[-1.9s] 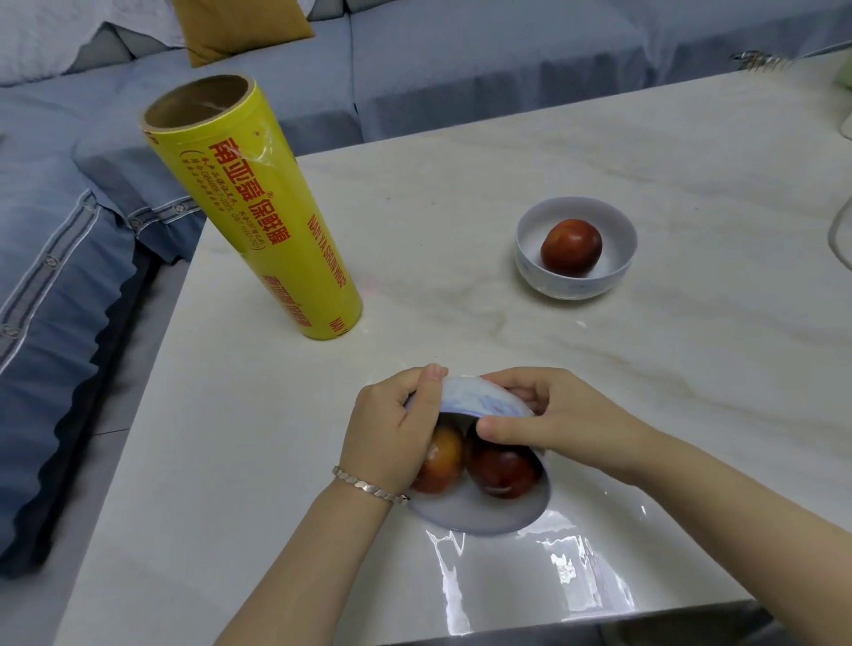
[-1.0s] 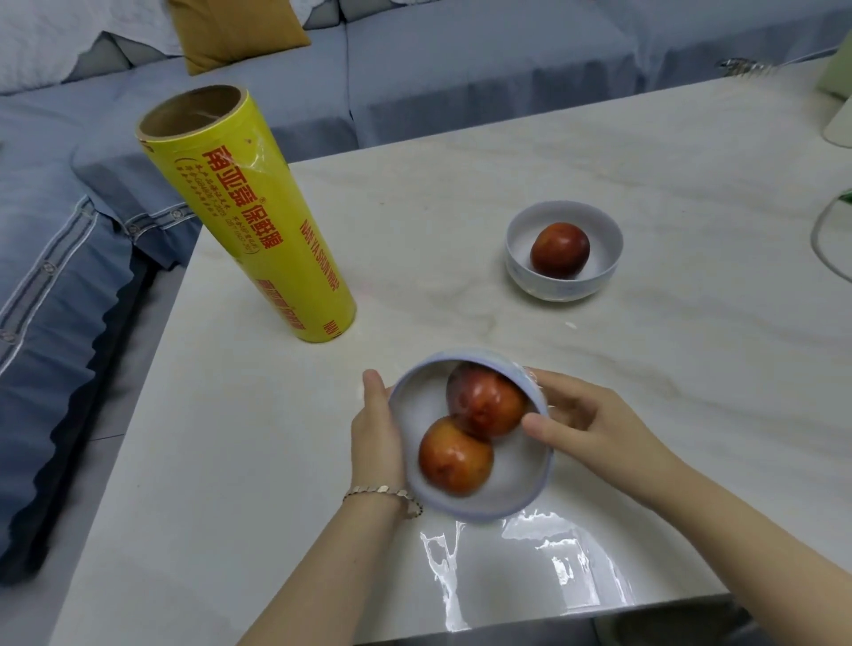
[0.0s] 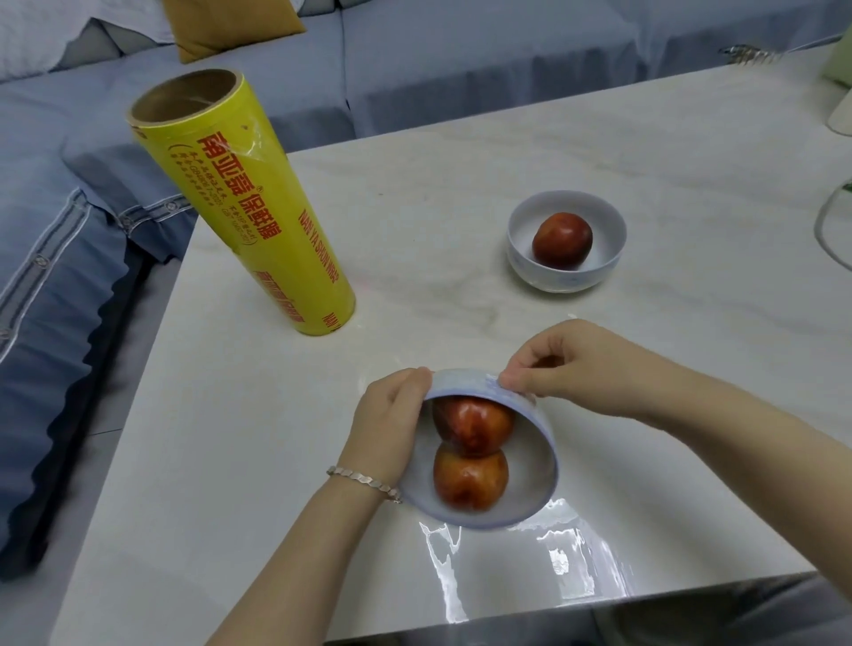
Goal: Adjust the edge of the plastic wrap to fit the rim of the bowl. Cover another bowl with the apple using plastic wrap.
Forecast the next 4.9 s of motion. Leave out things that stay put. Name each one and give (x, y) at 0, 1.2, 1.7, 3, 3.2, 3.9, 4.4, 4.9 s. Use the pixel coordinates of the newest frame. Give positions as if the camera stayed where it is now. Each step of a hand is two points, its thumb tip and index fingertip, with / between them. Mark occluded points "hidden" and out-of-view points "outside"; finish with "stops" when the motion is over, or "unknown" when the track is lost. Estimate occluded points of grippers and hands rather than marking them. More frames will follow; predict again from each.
small bowl with two red fruits: (477, 450) (474, 440) (493, 445) (440, 467) (445, 470) (480, 431) (375, 255) (397, 232)
left hand: (430, 376)/(439, 395) (435, 373)/(453, 390) (446, 375)/(467, 382) (425, 367)/(433, 389) (438, 363)/(446, 392) (400, 338)/(414, 366) (368, 417)/(384, 415) (341, 331)/(308, 300)
right hand: (490, 379)/(498, 391) (452, 338)/(463, 363) (521, 356)/(528, 376) (480, 339)/(455, 381) (473, 382)/(449, 373) (556, 351)/(548, 394) (485, 246)/(471, 271) (555, 271)/(559, 284)

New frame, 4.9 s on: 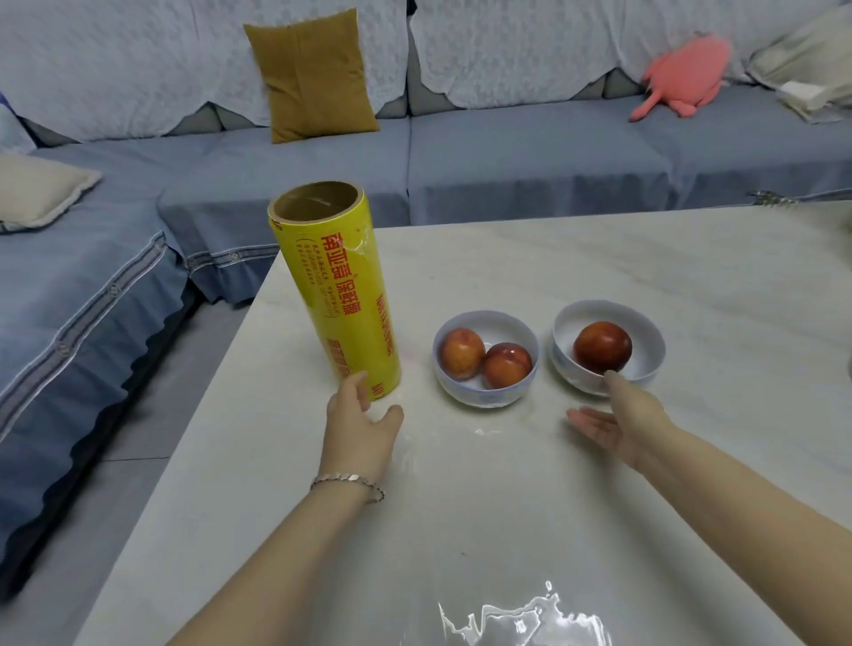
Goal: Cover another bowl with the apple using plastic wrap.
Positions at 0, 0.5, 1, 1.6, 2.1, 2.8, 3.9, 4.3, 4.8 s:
white bowl with one red fruit: (607, 348) (620, 380) (529, 476) stops
yellow roll of plastic wrap: (339, 293) (339, 293) (347, 292) (434, 472) (526, 498) (499, 526) (452, 531) (452, 530) (454, 524)
clear sheet of plastic wrap: hidden hidden hidden hidden hidden hidden (521, 425) (502, 453) (496, 469)
left hand: (397, 402)/(370, 368) (385, 399)/(344, 356) (400, 320)/(306, 271) (496, 509)/(429, 405) (545, 517)/(483, 388) (532, 579)/(467, 413) (496, 526)/(426, 397) (489, 522)/(418, 404) (493, 482)/(405, 385)
right hand: (600, 373)/(601, 384) (652, 413)/(649, 396) (584, 489)/(555, 460) (468, 425)/(495, 348) (539, 452)/(544, 369) (548, 425)/(562, 431) (502, 446)/(508, 478) (478, 505)/(476, 522) (478, 531)/(507, 561)

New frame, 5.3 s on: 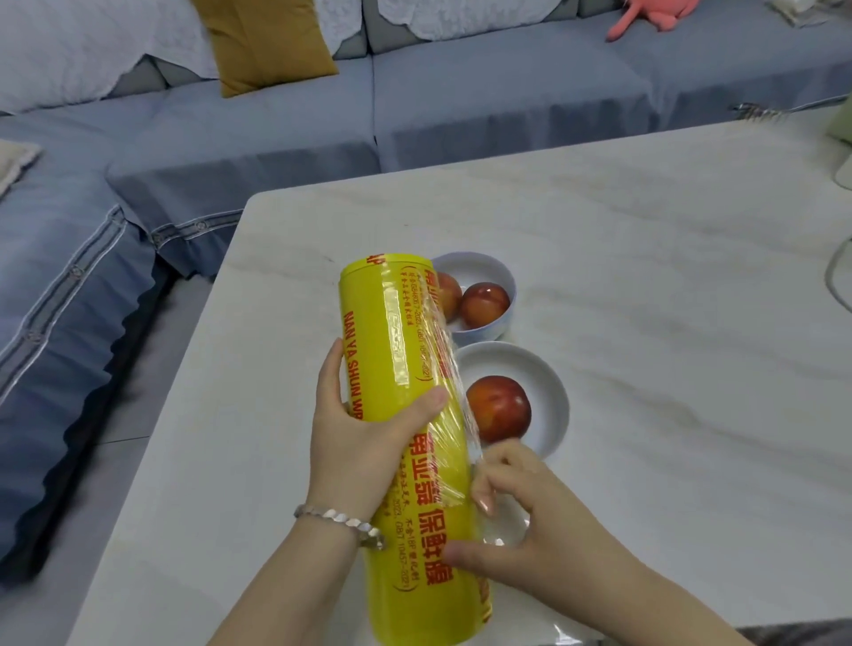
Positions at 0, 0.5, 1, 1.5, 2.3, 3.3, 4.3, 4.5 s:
yellow roll of plastic wrap: (413, 446) (395, 416) (409, 411) (398, 411) (384, 392) (398, 379) (422, 420) (426, 416)
clear sheet of plastic wrap: (461, 420) (443, 379) (467, 402) (458, 413) (451, 406) (461, 377) (532, 417) (531, 419)
left hand: (446, 391)/(356, 330) (411, 403)/(382, 362) (439, 407)/(386, 348) (398, 375)/(376, 360) (399, 359)/(333, 337) (448, 376)/(335, 292) (494, 387)/(369, 302) (498, 380)/(378, 300)
right hand: (432, 562)/(458, 519) (421, 447)/(457, 435) (453, 476)/(476, 507) (474, 461)/(482, 474) (482, 442)/(479, 459) (478, 352)/(463, 377) (617, 342)/(613, 382) (617, 358)/(609, 393)

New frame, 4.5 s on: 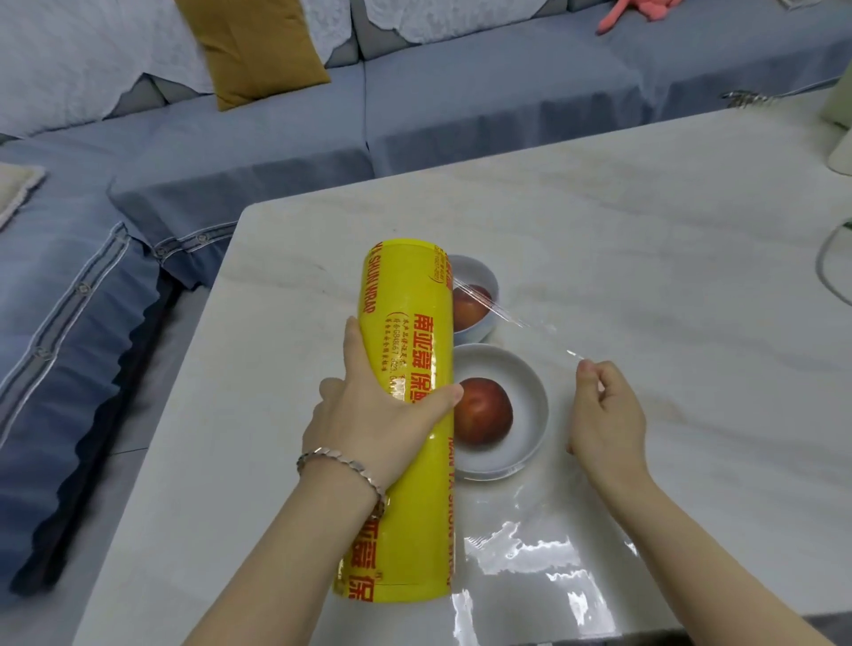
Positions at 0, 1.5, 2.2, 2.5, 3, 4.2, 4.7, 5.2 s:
yellow roll of plastic wrap: (401, 420) (382, 480) (373, 501) (374, 501) (340, 517) (321, 521) (314, 517) (325, 518)
clear sheet of plastic wrap: (511, 420) (496, 464) (500, 477) (489, 487) (481, 483) (458, 486) stops
left hand: (469, 382)/(353, 307) (430, 416)/(353, 378) (418, 431)/(328, 380) (399, 426)/(342, 377) (391, 442)/(306, 376) (369, 432)/(299, 368) (362, 420)/(295, 361) (363, 423)/(303, 365)
right hand: (594, 356)/(586, 391) (539, 413)/(557, 460) (563, 423)/(570, 401) (404, 468)/(424, 399) (421, 476)/(439, 422) (369, 380)/(377, 350) (365, 379)/(380, 384) (370, 391)/(389, 392)

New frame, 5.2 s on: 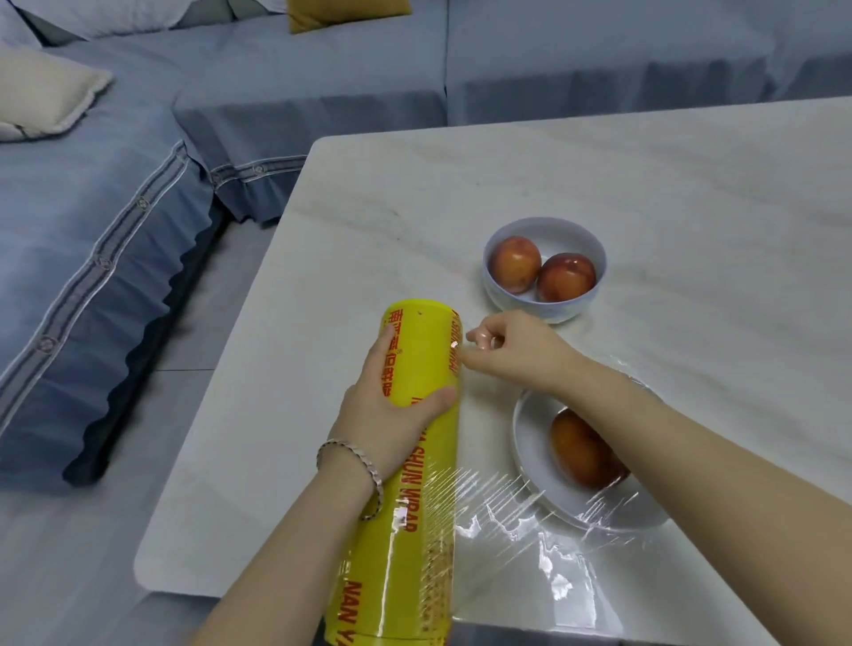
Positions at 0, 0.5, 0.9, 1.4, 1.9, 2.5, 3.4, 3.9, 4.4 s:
yellow roll of plastic wrap: (406, 473) (401, 469) (404, 470) (403, 470) (404, 471) (404, 472) (401, 470) (399, 469) (393, 408)
clear sheet of plastic wrap: (552, 464) (552, 461) (553, 462) (550, 466) (559, 466) (561, 466) (566, 468) (566, 480) (572, 469)
left hand: (457, 384)/(393, 312) (449, 380)/(387, 312) (455, 380)/(389, 313) (452, 373)/(387, 310) (452, 379)/(388, 311) (452, 377)/(390, 311) (449, 377)/(387, 313) (444, 375)/(382, 308) (435, 331)/(373, 275)
right hand: (458, 351)/(485, 355) (479, 342)/(469, 340) (501, 329)/(480, 315) (435, 382)/(453, 358) (456, 398)/(487, 403) (506, 390)/(454, 396) (463, 428)/(473, 437) (500, 437)/(474, 478) (405, 466)/(440, 439)

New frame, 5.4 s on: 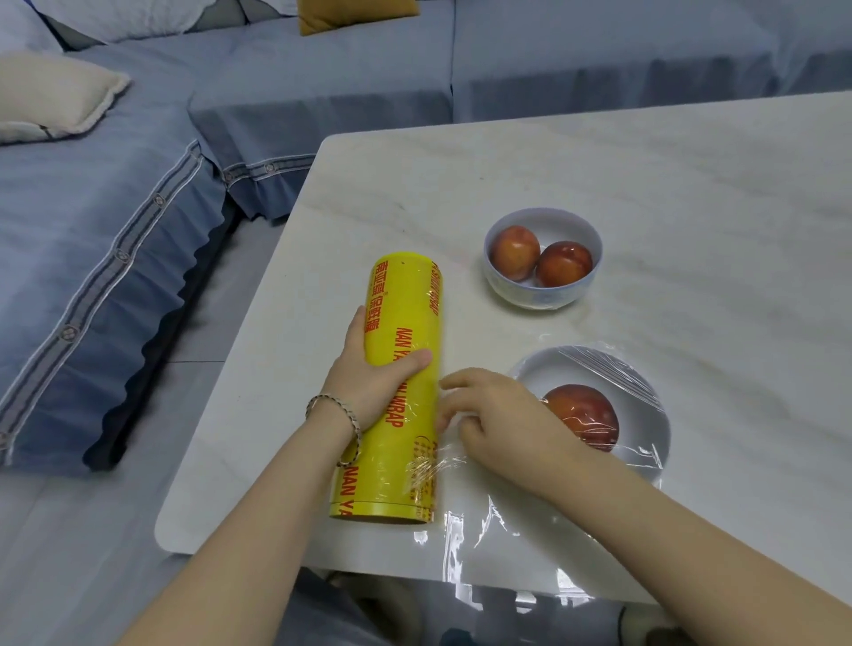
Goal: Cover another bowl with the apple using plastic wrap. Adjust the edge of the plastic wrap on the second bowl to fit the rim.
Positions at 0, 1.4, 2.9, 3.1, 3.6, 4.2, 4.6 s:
yellow roll of plastic wrap: (394, 386) (387, 387) (342, 304) (311, 210) (392, 182) stops
clear sheet of plastic wrap: (562, 440) (572, 434) (570, 439) (570, 439) (570, 439) (575, 433) (554, 419)
left hand: (440, 349)/(377, 300) (417, 346)/(380, 329) (400, 285)/(322, 230) (371, 218)/(261, 180) (440, 214)/(346, 174) (518, 407)/(513, 423) (535, 326)/(533, 316)
right hand: (460, 409)/(431, 419) (481, 451)/(495, 462) (449, 228)/(427, 238) (548, 295)/(529, 302) (608, 327)/(587, 324) (619, 353)/(619, 388) (621, 461)/(616, 431)

